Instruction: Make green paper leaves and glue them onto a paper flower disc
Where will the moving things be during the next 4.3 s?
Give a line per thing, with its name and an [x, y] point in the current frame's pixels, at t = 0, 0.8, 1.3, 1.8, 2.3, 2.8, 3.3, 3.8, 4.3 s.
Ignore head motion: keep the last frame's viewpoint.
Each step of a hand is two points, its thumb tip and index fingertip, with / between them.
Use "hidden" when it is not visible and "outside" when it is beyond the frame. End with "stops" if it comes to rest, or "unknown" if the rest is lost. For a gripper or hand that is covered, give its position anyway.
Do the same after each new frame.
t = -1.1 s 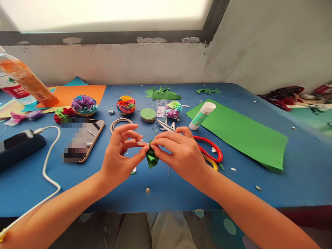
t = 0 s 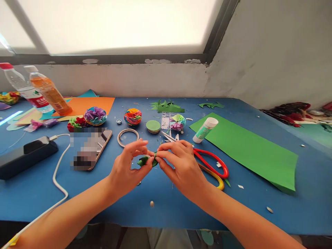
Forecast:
folded green paper leaf: [147, 160] [147, 161] [147, 161] [154, 161] [155, 159] [154, 162] stops
left hand: [150, 159]/[147, 143] [149, 158]/[146, 146] [150, 158]/[148, 153] [140, 146]/[137, 137] [146, 154]/[142, 131] [150, 160]/[147, 137] [150, 159]/[147, 139] [150, 160]/[147, 142] [150, 160]/[147, 142]
right hand: [160, 156]/[156, 159] [158, 157]/[155, 159] [157, 157]/[156, 160] [161, 153]/[161, 157] [163, 149]/[163, 153] [161, 153]/[160, 157] [159, 158]/[156, 159] [160, 159]/[155, 161] [160, 160]/[155, 163]

